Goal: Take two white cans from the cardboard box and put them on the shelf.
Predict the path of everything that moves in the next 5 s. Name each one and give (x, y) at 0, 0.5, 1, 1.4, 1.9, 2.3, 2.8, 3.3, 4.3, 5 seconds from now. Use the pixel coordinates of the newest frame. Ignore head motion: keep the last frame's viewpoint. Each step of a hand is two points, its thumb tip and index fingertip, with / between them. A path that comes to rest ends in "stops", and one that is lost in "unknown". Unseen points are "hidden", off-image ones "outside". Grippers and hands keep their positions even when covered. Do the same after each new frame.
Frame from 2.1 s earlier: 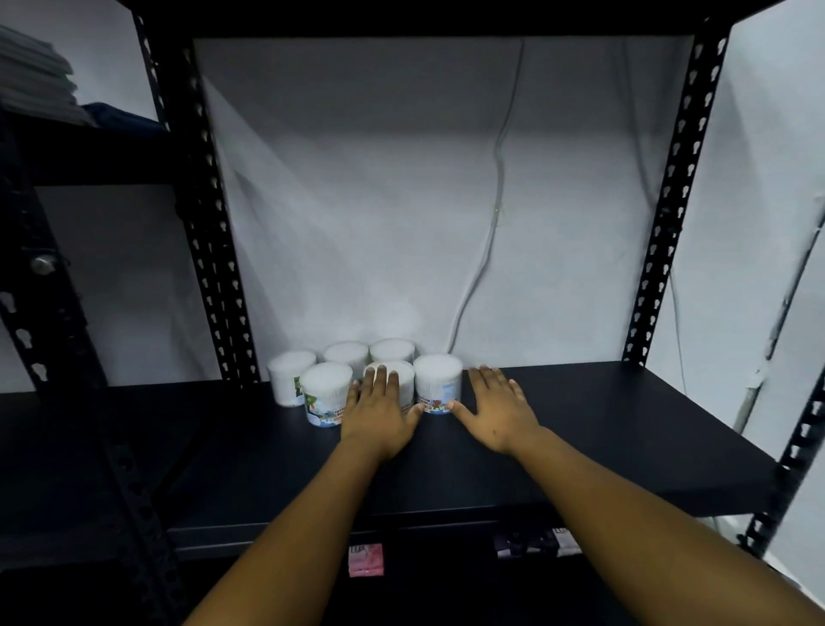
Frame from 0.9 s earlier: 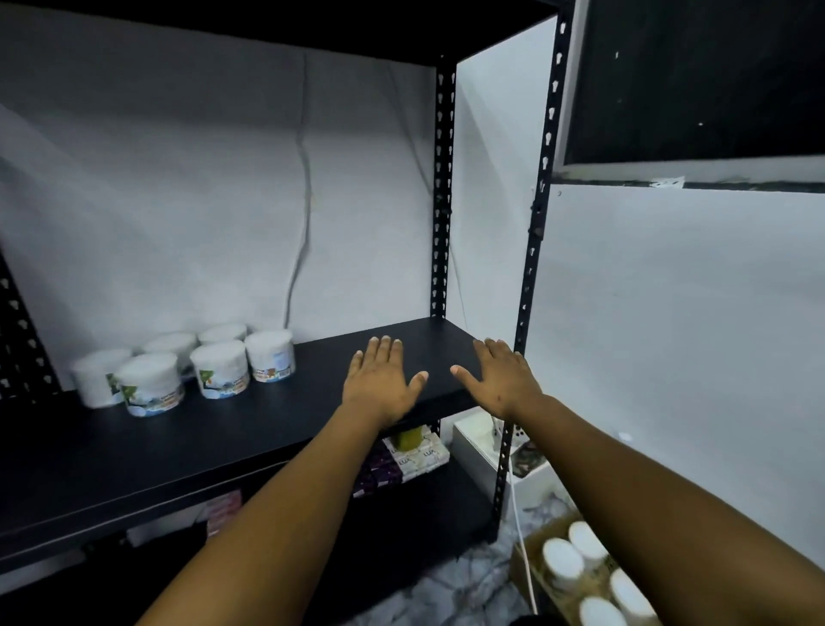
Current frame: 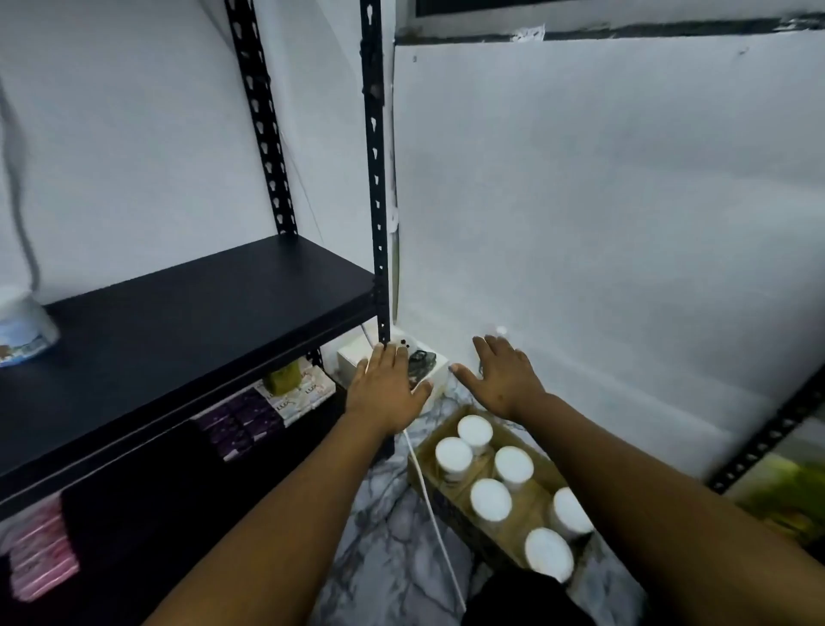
white can with green-marked label: (454, 459) (454, 459) (457, 455) (456, 459) (456, 462) (454, 449) (457, 431) (457, 432) (452, 421) (435, 397)
white can with blue label: (474, 435) (474, 435) (474, 430) (470, 434) (474, 440) (481, 433) (498, 425) (501, 428) (500, 420) (490, 402)
left hand: (430, 375)/(402, 339) (467, 422)/(445, 396) (468, 461)/(449, 429) (468, 470)/(445, 431) (468, 472)/(440, 433) (467, 460)/(440, 422) (473, 442)/(447, 409) (471, 444)/(446, 411) (469, 434)/(443, 400) (457, 414)/(426, 377)
right hand: (454, 364)/(475, 340) (476, 412)/(492, 395) (473, 439)/(478, 409) (466, 447)/(464, 413) (474, 455)/(472, 413) (474, 446)/(483, 409) (485, 432)/(510, 406) (486, 436)/(508, 409) (484, 428)/(508, 401) (472, 416)/(500, 378)

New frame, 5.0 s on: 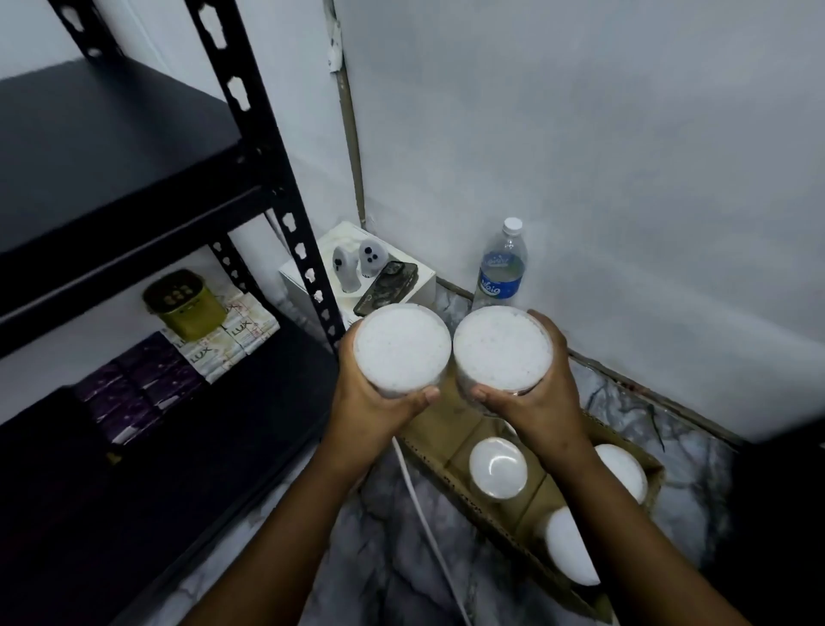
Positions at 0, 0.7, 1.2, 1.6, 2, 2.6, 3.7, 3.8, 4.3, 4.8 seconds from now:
white can with green-marked label: (402, 352) (174, 420) hidden hidden hidden hidden outside outside outside outside
white can with blue label: (501, 355) (408, 370) outside outside hidden outside outside outside outside outside
left hand: (440, 393)/(381, 321) (264, 500)/(148, 336) unknown
right hand: (470, 395)/(520, 312) (316, 497)/(422, 303) unknown

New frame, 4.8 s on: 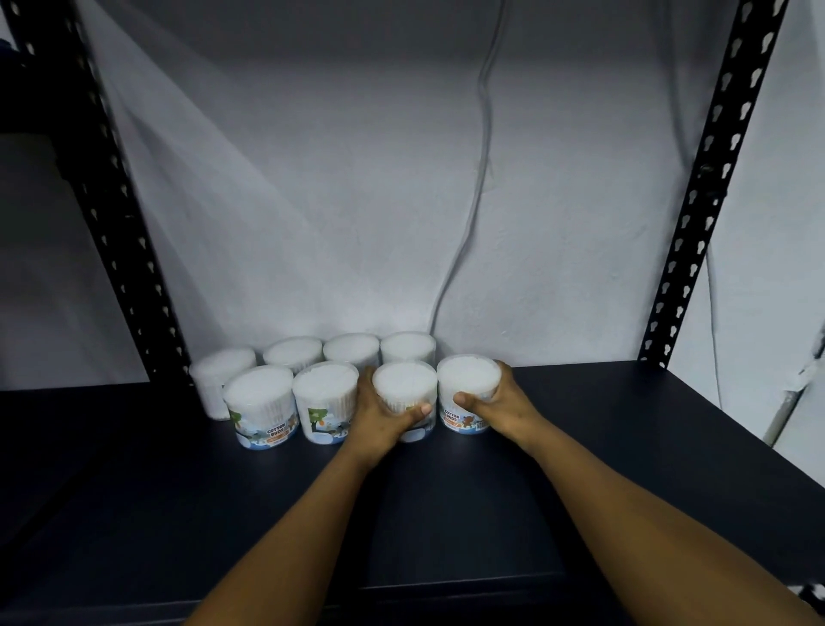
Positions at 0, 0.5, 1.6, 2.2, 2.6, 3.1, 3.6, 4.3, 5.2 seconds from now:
left hand: (427, 409)/(388, 368) (427, 403)/(389, 356) (478, 466)/(440, 397) (786, 603)/(685, 470) outside outside outside outside outside
right hand: (453, 400)/(481, 364) (466, 401)/(504, 351) (542, 473)/(582, 403) outside outside outside outside outside outside

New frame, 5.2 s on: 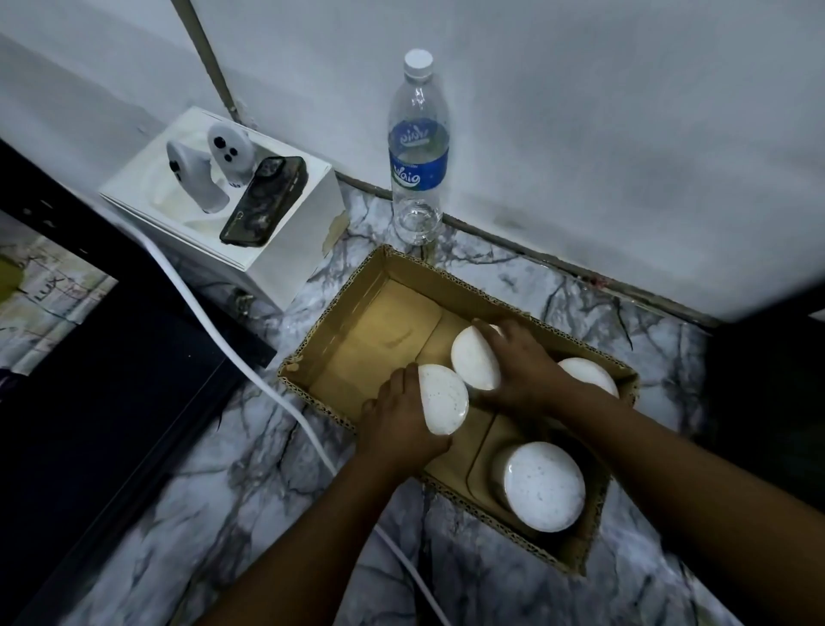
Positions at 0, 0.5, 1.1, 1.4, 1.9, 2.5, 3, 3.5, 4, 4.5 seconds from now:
white can with green-marked label: (438, 400) (403, 355) (398, 350) (380, 352) (372, 350) (334, 342) (251, 357) outside hidden hidden
white can with blue label: (478, 358) (501, 351) (505, 339) (493, 333) (488, 326) (476, 323) (463, 324) (367, 417) hidden hidden
left hand: (456, 434)/(414, 357) (448, 401)/(352, 311) (418, 405)/(359, 315) (431, 404)/(346, 313) (414, 402)/(333, 303) (390, 391)/(299, 301) (344, 422)/(219, 291) (125, 582)/outside unknown
right hand: (465, 395)/(477, 315) (467, 397)/(528, 305) (475, 394)/(523, 297) (458, 388)/(512, 287) (450, 382)/(511, 276) (435, 388)/(508, 268) (405, 409)/(491, 244) outside/(444, 235) unknown

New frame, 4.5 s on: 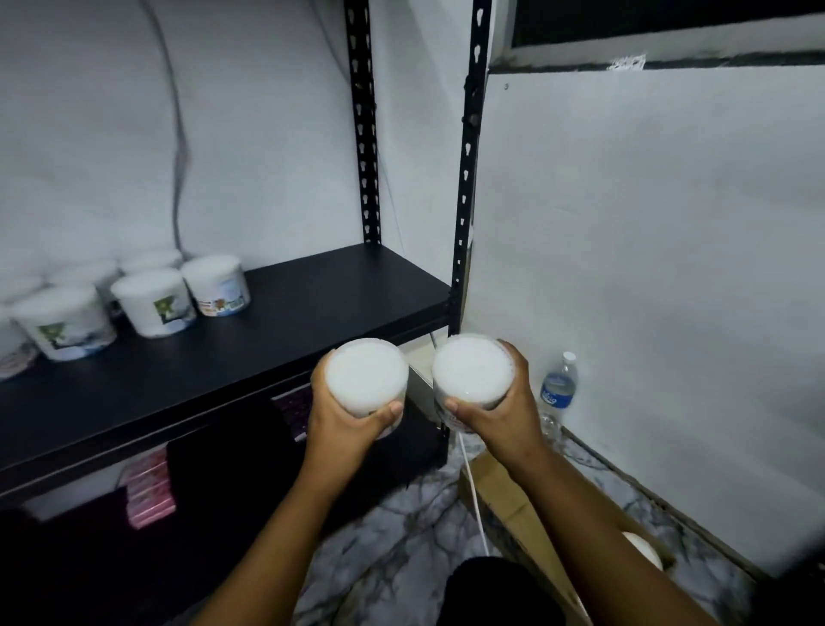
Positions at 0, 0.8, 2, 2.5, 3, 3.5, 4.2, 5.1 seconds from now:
white can with green-marked label: (367, 382) (105, 389) outside outside outside outside outside outside
white can with blue label: (472, 378) (247, 350) (53, 362) (43, 351) (41, 351) (50, 352) (32, 355) (32, 355)
left hand: (401, 407)/(343, 350) (155, 395)/(67, 355) outside outside outside outside outside (96, 364)/(33, 321)
right hand: (443, 405)/(490, 339) (217, 378)/(262, 303) (20, 378)/(64, 322) (10, 364)/(52, 313) (13, 366)/(52, 314) (16, 368)/(69, 308) (31, 376)/(68, 309) (173, 342)/(217, 288)

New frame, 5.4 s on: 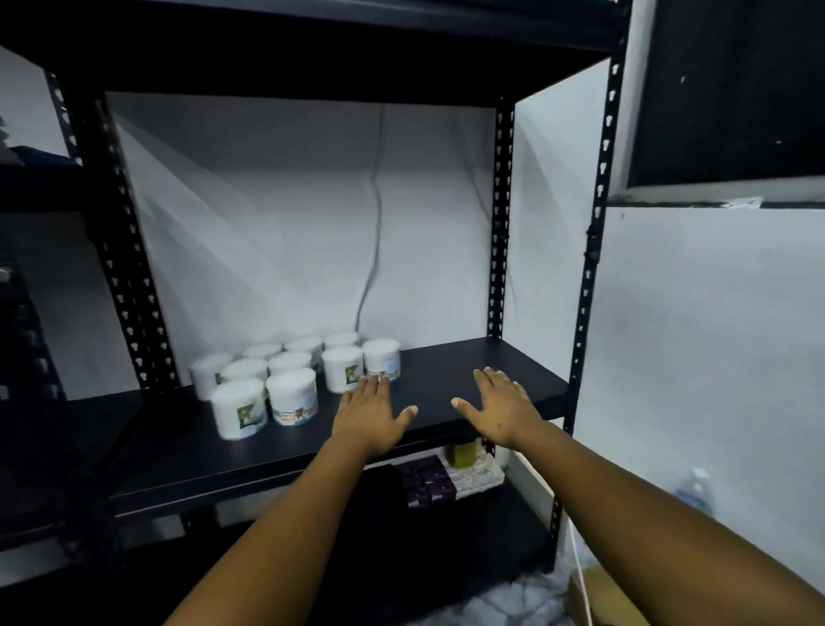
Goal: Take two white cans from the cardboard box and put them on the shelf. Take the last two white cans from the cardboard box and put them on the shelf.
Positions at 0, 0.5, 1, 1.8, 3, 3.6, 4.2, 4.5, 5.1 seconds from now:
white can: hidden hidden outside outside outside outside outside outside (693, 608)
left hand: (414, 402)/(383, 369) (526, 411)/(497, 373) (629, 481)/(600, 441) outside/(717, 604) outside outside outside outside/(684, 604) outside/(677, 586)
right hand: (455, 398)/(478, 366) (565, 412)/(588, 386) (679, 490)/(704, 482) outside outside outside outside outside outside

